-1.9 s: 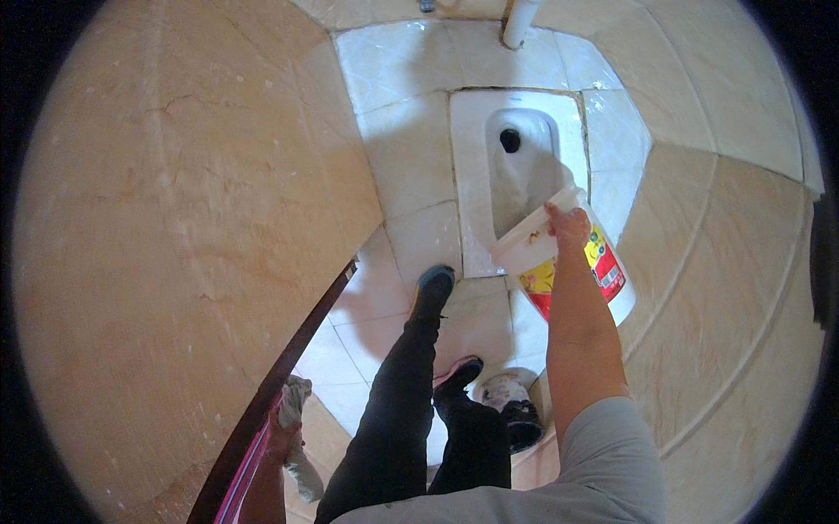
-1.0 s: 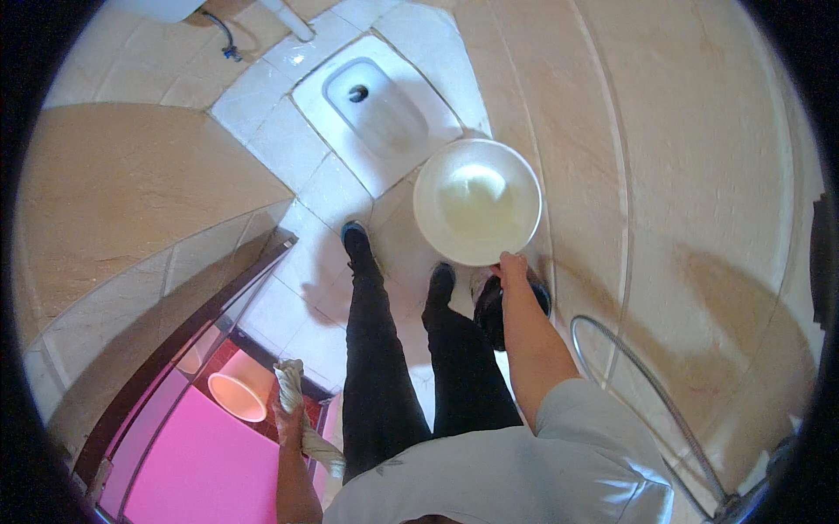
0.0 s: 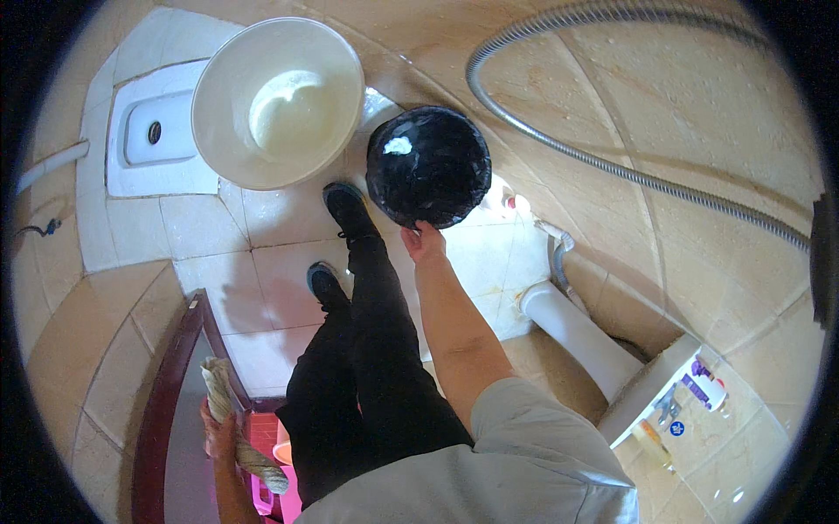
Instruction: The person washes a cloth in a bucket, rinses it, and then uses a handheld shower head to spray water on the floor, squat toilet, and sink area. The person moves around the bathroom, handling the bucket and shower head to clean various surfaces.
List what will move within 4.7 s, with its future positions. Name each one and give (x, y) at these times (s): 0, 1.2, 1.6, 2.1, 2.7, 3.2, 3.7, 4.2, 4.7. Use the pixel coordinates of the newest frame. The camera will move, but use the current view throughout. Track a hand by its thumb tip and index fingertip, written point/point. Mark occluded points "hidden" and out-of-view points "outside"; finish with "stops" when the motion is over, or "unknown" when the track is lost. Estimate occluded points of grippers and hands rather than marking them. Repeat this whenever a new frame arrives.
pale cloth: (232, 422) (243, 404) (222, 397) (202, 444) hidden outside outside (284, 413) (430, 441)
trash bin with black liner: (429, 168) (513, 254) stops
black handheld shower head: hidden hidden hidden hidden (58, 150) (112, 328) hidden (118, 263) (139, 271)
left hand: (229, 415)/(208, 397) (245, 399)/(216, 377) (230, 411)/(215, 398) (230, 457)/(200, 445) unknown
right hand: (422, 219)/(417, 220) (486, 291)/(477, 294) (691, 353)/(692, 334) unknown

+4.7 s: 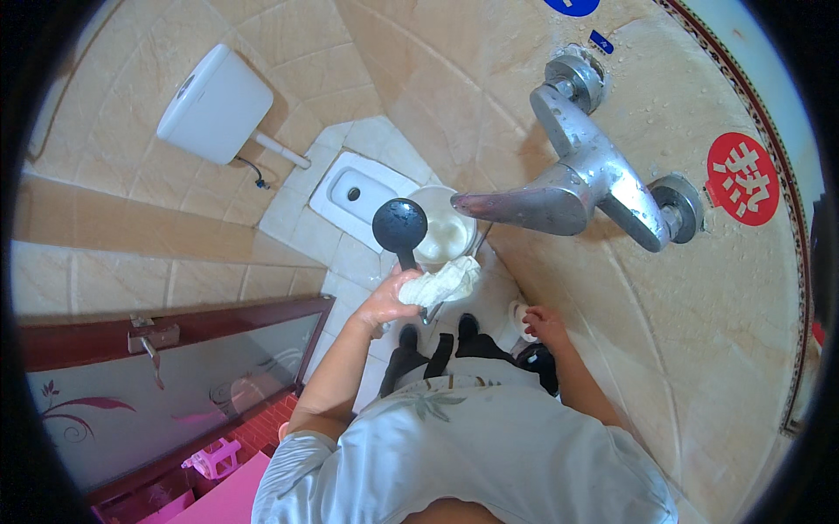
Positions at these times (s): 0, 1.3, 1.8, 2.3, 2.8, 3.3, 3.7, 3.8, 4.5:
white plastic bucket: (446, 228) (446, 228) (444, 236) (395, 206) (371, 208) (350, 199) (344, 162) (342, 157) (324, 113)
pale cloth: (438, 284) (433, 314) (420, 319) (393, 241) (373, 241) (369, 271) (367, 280) (365, 279) (340, 259)
black handheld shower head: (402, 237) (393, 249) (385, 241) (336, 202) (311, 216) (309, 242) (304, 259) (302, 261) (274, 252)
left hand: (417, 310)/(423, 280) (384, 305)/(397, 285) (377, 292)/(389, 275) (350, 239)/(348, 217) (329, 240)/(325, 225) (316, 265)/(320, 252) (310, 281)/(312, 265) (310, 282)/(311, 267) (290, 265)/(282, 251)
right hand: (528, 317)/(527, 313) (464, 266)/(465, 270) (469, 261)/(475, 262) (413, 222)/(425, 224) (394, 219)/(406, 217) (356, 194)/(369, 190) (325, 192)/(328, 171) (325, 191)/(325, 168) (325, 154)/(321, 149)

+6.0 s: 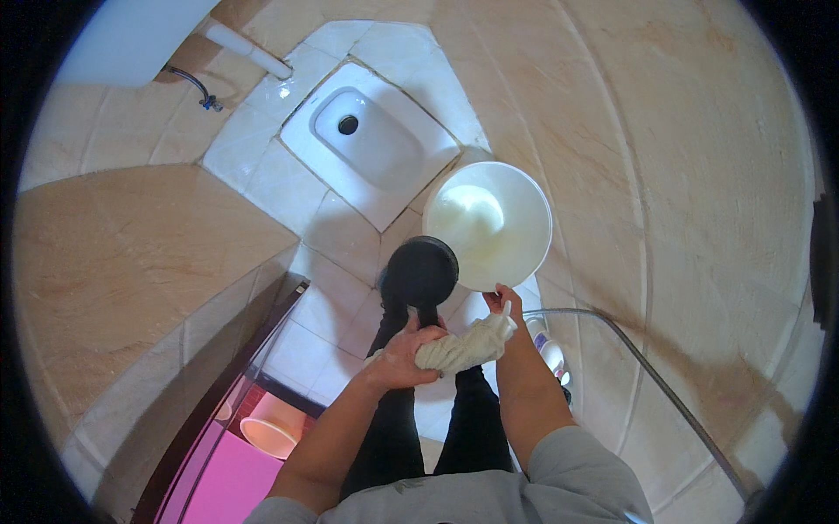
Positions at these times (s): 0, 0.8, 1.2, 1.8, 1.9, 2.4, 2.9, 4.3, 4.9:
pale cloth: (463, 346) (488, 305) (465, 313) (482, 233) stops
black handheld shower head: (423, 280) (445, 272) (536, 271) (609, 313) (600, 313) (604, 316) (560, 346) (478, 230) (452, 229)
left hand: (437, 375)/(448, 341) (481, 349)/(467, 307) (479, 325)/(469, 307) (413, 349)/(409, 335) (355, 389)/(350, 377) (444, 430)/(440, 413) (544, 412)/(533, 382) (404, 490)/(404, 484) (378, 466)/(378, 461)
right hand: (496, 286)/(497, 281) (497, 341)/(487, 336) (526, 348)/(530, 354) (584, 376)/(584, 375) (573, 374)/(574, 373) (564, 389)/(570, 373) (534, 411)/(540, 394) (486, 242)/(488, 231) (509, 292)/(509, 279)

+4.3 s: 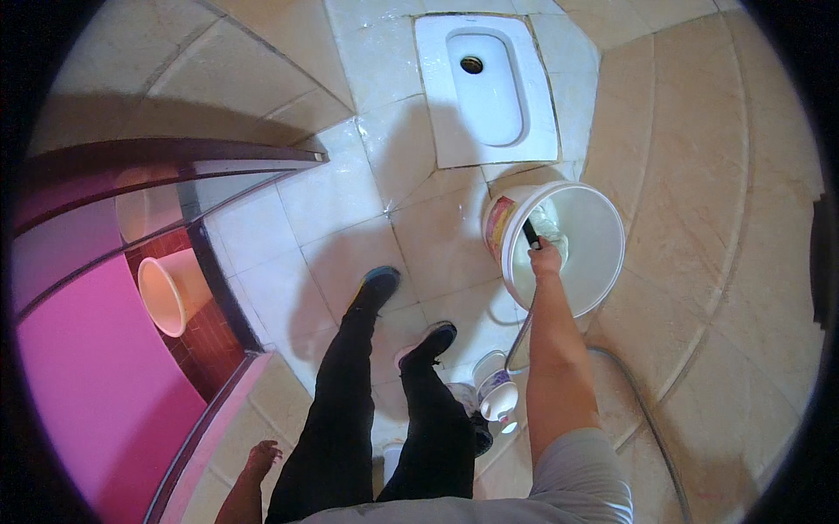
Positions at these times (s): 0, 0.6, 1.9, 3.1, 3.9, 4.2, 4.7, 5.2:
black handheld shower head: (531, 234) (515, 209) stops
large cream pump bottle with purple label: (496, 390) (496, 390) (475, 435) (488, 384) (409, 466) (370, 459) (407, 431) (437, 427)
left hand: (274, 450)/(277, 443) (264, 409)/(267, 402) (465, 386)/(475, 380) (459, 337)/(464, 325) (382, 333)/(387, 318) (339, 330)/(344, 318) (263, 366)/(265, 347) (217, 352)/(222, 337)
right hand: (530, 250)/(536, 242) (549, 305)/(554, 293) outside (558, 482)/(562, 487) outside/(405, 521) (382, 502)/(379, 497) (403, 456)/(405, 457) (443, 457)/(444, 458)

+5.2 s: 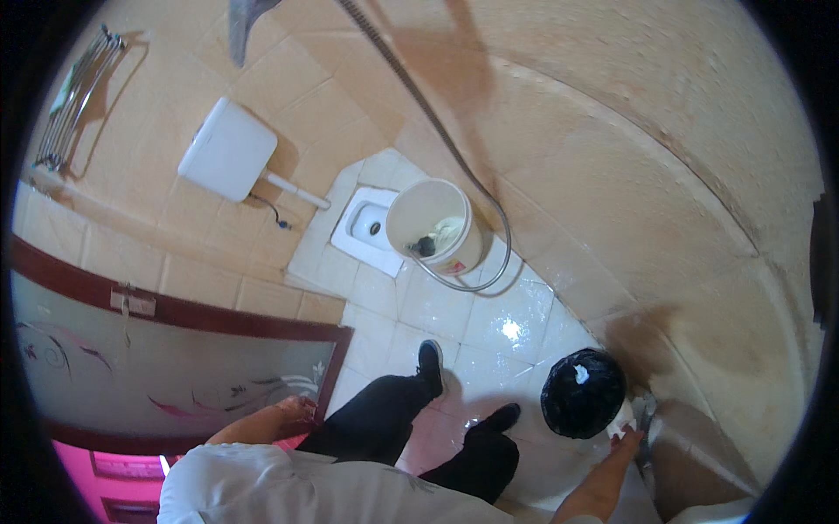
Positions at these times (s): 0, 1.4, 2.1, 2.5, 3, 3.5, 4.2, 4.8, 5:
black handheld shower head: (423, 246) (423, 246) (423, 246) (423, 246) (423, 246) (423, 246) (440, 256) (419, 183) (420, 176)
left hand: (311, 412)/(315, 407) (293, 349)/(299, 345) (333, 397)/(336, 394) (319, 368)/(324, 369) (318, 310)/(324, 315) (338, 336)/(346, 334) (381, 460)/(386, 460) (388, 286)/(396, 287) (414, 220)/(423, 219)
right hand: (626, 429)/(638, 430) (369, 267)/(364, 259) (480, 247)/(485, 240) (486, 273)/(492, 260) (387, 197)/(401, 195) (397, 239)/(403, 241) (438, 257)/(439, 256) (444, 220)/(448, 221) (445, 221)/(448, 223)

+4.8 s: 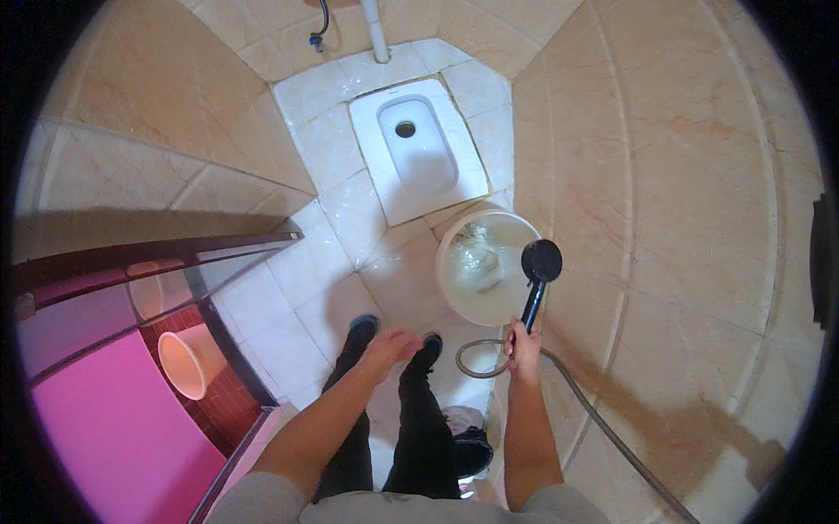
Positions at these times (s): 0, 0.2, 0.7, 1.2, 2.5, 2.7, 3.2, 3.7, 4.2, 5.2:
white plastic bucket: (488, 266) (488, 266) (488, 266) (488, 266) (488, 266) (488, 266) (488, 266) (487, 263) (425, 275) (385, 238)
pale cloth: (477, 259) (477, 259) (477, 259) (477, 259) (477, 259) (477, 259) (477, 259) (477, 259) (413, 261) hidden
black handheld shower head: (539, 275) (559, 314) (548, 329) (504, 275) (481, 263) (481, 258) (543, 254) (568, 333) (565, 345) (520, 286)
left hand: (408, 334)/(413, 331) (490, 283)/(494, 284) (541, 254)/(545, 251) (519, 302)/(515, 290) (495, 298)/(488, 292) (495, 290)/(494, 283) (434, 306)/(431, 301) (452, 298)/(443, 288) (369, 327)/(379, 310) (261, 328)/(293, 289)
right hand: (515, 324)/(516, 328) (525, 363)/(525, 367) (526, 380)/(527, 381) (489, 339)/(498, 322) (491, 319)/(495, 290) (467, 319)/(468, 291) (511, 298)/(522, 282) (534, 357)/(544, 343) (533, 360)/(534, 355) (501, 306)/(495, 301)

